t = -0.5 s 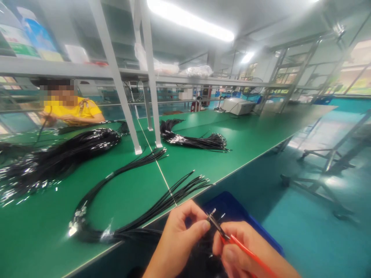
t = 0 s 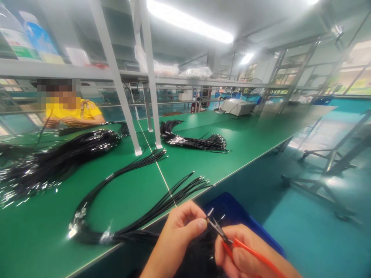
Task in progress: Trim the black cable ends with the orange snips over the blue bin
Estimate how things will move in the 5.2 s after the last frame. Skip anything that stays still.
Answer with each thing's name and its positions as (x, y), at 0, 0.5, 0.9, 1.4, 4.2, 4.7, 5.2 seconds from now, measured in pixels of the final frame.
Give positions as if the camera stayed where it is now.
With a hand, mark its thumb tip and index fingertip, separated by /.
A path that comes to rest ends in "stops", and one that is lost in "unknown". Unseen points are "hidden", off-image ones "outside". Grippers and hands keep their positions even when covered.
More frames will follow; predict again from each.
orange-handled snips: hidden (233, 242) (237, 252) (251, 239) hidden (230, 244) (237, 244)
black cable with stripped ends: (207, 219) (208, 220) (207, 217) (216, 224) (205, 217) stops
left hand: (209, 218)/(203, 223) (209, 222)/(203, 227) (208, 221)/(206, 225) (210, 225)/(211, 232) (208, 222)/(201, 223) (211, 223)/(203, 224) (208, 221)/(201, 223)

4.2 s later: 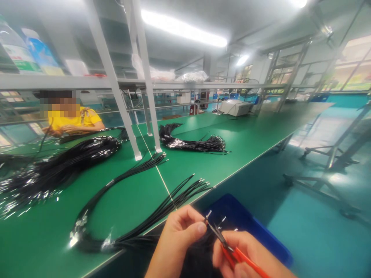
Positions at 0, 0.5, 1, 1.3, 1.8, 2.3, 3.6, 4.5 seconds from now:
orange-handled snips: hidden (231, 246) (238, 246) (233, 228) (228, 233) hidden (262, 228) (215, 232)
black cable with stripped ends: (206, 219) (207, 221) (206, 220) (213, 222) (210, 220) (200, 218) (219, 226) hidden
left hand: (208, 225)/(201, 227) (211, 225)/(204, 227) (208, 224)/(201, 226) (212, 226)/(207, 233) (209, 223)/(205, 231) (202, 220)/(199, 225) (216, 229)/(223, 236) (168, 206)/(168, 206)

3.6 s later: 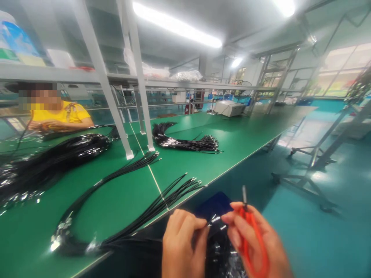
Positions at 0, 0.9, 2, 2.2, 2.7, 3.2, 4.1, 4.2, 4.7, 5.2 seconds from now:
orange-handled snips: (249, 224) (206, 229) (232, 225) (248, 232) (250, 232) (236, 230) (233, 229) (233, 228) (232, 226) (228, 224)
black cable with stripped ends: hidden (166, 200) (220, 227) (216, 225) (216, 230) (212, 227) (208, 227) (211, 227) (208, 223) (204, 221)
left hand: (207, 226)/(214, 233) (160, 205)/(160, 205) (214, 224)/(221, 231) (212, 228)/(211, 239) (213, 233)/(210, 245) (214, 228)/(212, 230) (213, 218)/(207, 227) (214, 219)/(207, 226) (206, 218)/(202, 223) (188, 216)/(196, 214)
right hand: (233, 212)/(236, 205) (196, 218)/(200, 225) (215, 215)/(219, 209) (226, 218)/(231, 213) (225, 219)/(233, 212) (216, 220)/(220, 214) (213, 223)/(215, 218) (214, 222)/(216, 218) (213, 220)/(215, 213) (210, 217)/(213, 211)

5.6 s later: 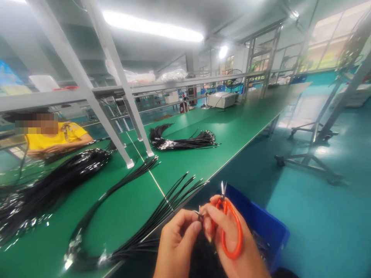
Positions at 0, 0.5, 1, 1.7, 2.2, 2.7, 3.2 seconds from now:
orange-handled snips: (227, 212) (230, 218) (220, 228) (225, 226) (214, 222) hidden hidden
black cable with stripped ends: (201, 219) (198, 216) (199, 215) (199, 215) (201, 216) (193, 212) (194, 213)
left hand: (201, 220)/(204, 227) (200, 218)/(198, 225) (202, 218)/(199, 226) (203, 216)/(199, 224) (201, 216)/(201, 224) (196, 212)/(196, 215) (194, 213)/(194, 215)
right hand: (208, 205)/(211, 201) (209, 209)/(212, 202) (206, 208)/(208, 203) (211, 207)/(210, 202) (212, 213)/(204, 211) unknown

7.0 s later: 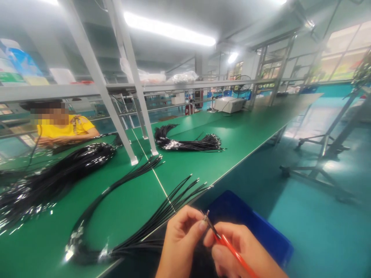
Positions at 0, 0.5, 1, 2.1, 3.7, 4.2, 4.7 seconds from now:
orange-handled snips: (224, 242) (225, 240) (236, 226) (241, 222) (235, 238) (231, 247) (228, 244)
left hand: (209, 221)/(205, 225) (207, 220)/(205, 223) (210, 223)/(207, 226) (209, 223)/(206, 229) (206, 227)/(207, 235) stops
right hand: (207, 248)/(208, 251) (205, 245)/(212, 251) (214, 213)/(220, 207) (219, 213)/(224, 208) (230, 244)/(215, 233) (231, 248)/(214, 257) (223, 250)/(213, 255)

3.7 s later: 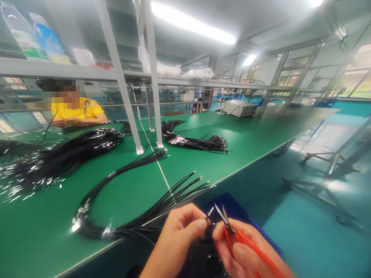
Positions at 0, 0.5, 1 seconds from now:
orange-handled snips: (237, 237) (231, 245) (228, 241)
right hand: (233, 241)/(215, 229) (232, 245)/(212, 252) (224, 245)/(211, 249)

